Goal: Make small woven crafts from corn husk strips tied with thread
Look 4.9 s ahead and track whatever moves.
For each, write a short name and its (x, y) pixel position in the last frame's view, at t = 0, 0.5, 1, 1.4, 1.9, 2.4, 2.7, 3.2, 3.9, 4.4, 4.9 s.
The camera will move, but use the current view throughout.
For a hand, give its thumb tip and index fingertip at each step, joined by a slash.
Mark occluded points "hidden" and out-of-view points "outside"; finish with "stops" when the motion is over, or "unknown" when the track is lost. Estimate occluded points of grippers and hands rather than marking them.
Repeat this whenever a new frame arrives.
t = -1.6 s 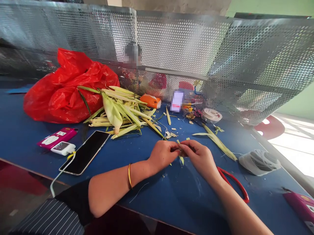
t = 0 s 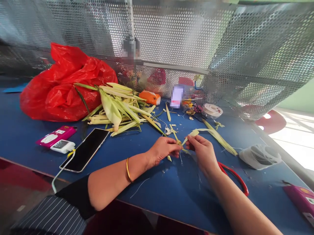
small woven corn husk craft: (180, 144) (176, 136) (174, 133) (178, 139) (180, 143) (181, 150) (179, 149) (184, 157) (177, 139) (172, 134) (177, 135)
left hand: (187, 147)/(181, 150) (182, 139)/(179, 139) (180, 133)/(177, 135) (181, 135)/(181, 140) (183, 144)/(180, 147) (187, 152)/(182, 156) (185, 156)/(176, 162) (190, 160)/(180, 166) (183, 138)/(178, 144) (179, 131)/(176, 137) (182, 137)/(178, 136)
right hand: (188, 134)/(187, 139) (172, 144)/(174, 147) (171, 153)/(179, 160) (187, 135)/(185, 137) (187, 134)/(188, 136) (187, 135)/(190, 146) (176, 145)/(177, 147) (183, 139)/(184, 144) (182, 141)/(185, 149) (180, 138)/(178, 139) (173, 146)/(175, 157)

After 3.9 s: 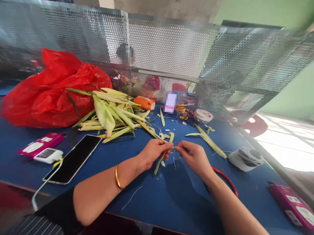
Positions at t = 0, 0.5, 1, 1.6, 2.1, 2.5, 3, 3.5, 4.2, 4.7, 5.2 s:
small woven corn husk craft: (171, 145) (166, 140) (171, 141) (170, 144) (174, 150) (175, 151) (173, 156) (171, 143) (170, 141) (175, 145) (180, 150)
left hand: (177, 144)/(172, 149) (173, 137)/(170, 143) (175, 143)/(172, 142) (175, 142)/(172, 145) (179, 151)/(174, 156) (179, 153)/(172, 159) (180, 159)/(173, 167) (175, 140)/(174, 145) (175, 143)/(173, 143) (179, 150)/(179, 143) (181, 151)/(180, 150)
right hand: (175, 146)/(179, 154) (174, 144)/(172, 144) (167, 151)/(169, 163) (175, 146)/(176, 154) (174, 144)/(177, 152) (176, 144)/(177, 143) (175, 146)/(174, 153) (176, 145)/(176, 152) (167, 150)/(172, 161) (181, 139)/(178, 142) (179, 141)/(178, 142)

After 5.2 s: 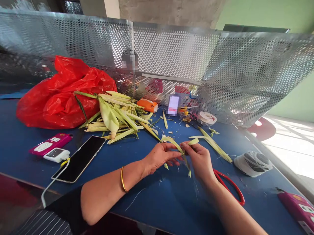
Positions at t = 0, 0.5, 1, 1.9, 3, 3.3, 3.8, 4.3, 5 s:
small woven corn husk craft: (183, 153) (181, 152) (179, 152) (180, 164) (172, 146) (173, 149) (177, 149) (170, 144) (178, 153)
left hand: (184, 154)/(183, 153) (184, 155)/(184, 154) (182, 152)/(184, 150) (184, 166)/(182, 174) (177, 146)/(176, 146) (180, 150)/(180, 148) (183, 153)/(181, 151) (175, 146)/(175, 144) (181, 158)/(180, 161)
right hand: (182, 143)/(181, 144) (181, 145)/(179, 148) (180, 145)/(179, 148) (176, 150)/(181, 157) (173, 156)/(166, 154) (173, 155)/(169, 157) (180, 147)/(181, 152) (173, 153)/(171, 151) (181, 147)/(182, 151)

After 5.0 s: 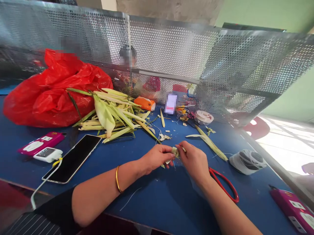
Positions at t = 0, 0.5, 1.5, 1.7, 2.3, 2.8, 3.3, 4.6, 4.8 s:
left hand: (178, 157)/(177, 160) (177, 149)/(176, 151) (177, 148)/(171, 149) (176, 149)/(172, 149) (175, 151)/(173, 151) (172, 154)/(173, 154) (174, 157)/(174, 159) (181, 157)/(176, 163) (179, 153)/(175, 158)
right hand: (178, 146)/(179, 150) (177, 142)/(179, 144) (177, 144)/(178, 149) (176, 145)/(178, 150) (175, 152)/(181, 158) (175, 150)/(180, 158) (175, 148)/(175, 150) (176, 145)/(181, 154) (180, 142)/(181, 147)

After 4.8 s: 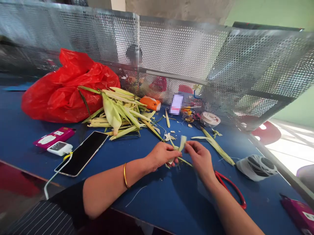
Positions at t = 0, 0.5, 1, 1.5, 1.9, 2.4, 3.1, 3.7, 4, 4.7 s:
small woven corn husk craft: (179, 154) (171, 144) (169, 148) (172, 145) (175, 145) (177, 149) (181, 160) (175, 148) (177, 149) (175, 144)
left hand: (185, 153)/(181, 158) (179, 141)/(174, 150) (179, 141)/(174, 146) (179, 145)/(178, 144) (181, 147)/(178, 145) (181, 153)/(179, 154) (188, 164)/(181, 172) (182, 148)/(177, 152) (184, 148)/(180, 153) (182, 146)/(181, 145)
right hand: (186, 143)/(187, 148) (167, 151)/(167, 160) (166, 154)/(168, 166) (169, 158)/(173, 169) (180, 148)/(178, 151) (184, 147)/(183, 145) (183, 146)/(183, 152) (181, 151)/(186, 160) (182, 147)/(183, 154) (189, 144)/(187, 149)

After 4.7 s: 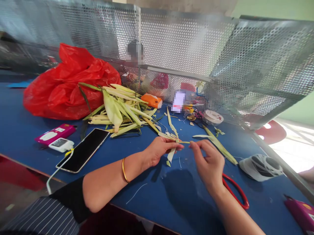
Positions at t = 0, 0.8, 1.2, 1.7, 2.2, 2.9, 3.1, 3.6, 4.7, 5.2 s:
small woven corn husk craft: (177, 142) (177, 140) (178, 143) (179, 150) (182, 158) (180, 155) (177, 143) (175, 138) (186, 146) (180, 142)
left hand: (184, 144)/(183, 143) (181, 143)/(180, 140) (183, 144)/(179, 147) (185, 143)/(184, 154) (188, 159)/(185, 162) (189, 153)/(184, 160) (181, 135)/(182, 144) (181, 138)/(180, 138) (176, 128)/(189, 142) (183, 141)/(181, 142)
right hand: (191, 142)/(188, 148) (180, 146)/(181, 158) (181, 147)/(180, 154) (185, 142)/(184, 150) (187, 142)/(188, 143) (188, 143)/(186, 142) (186, 144)/(185, 148) (186, 144)/(185, 144) (193, 139)/(191, 143) (184, 145)/(181, 145)

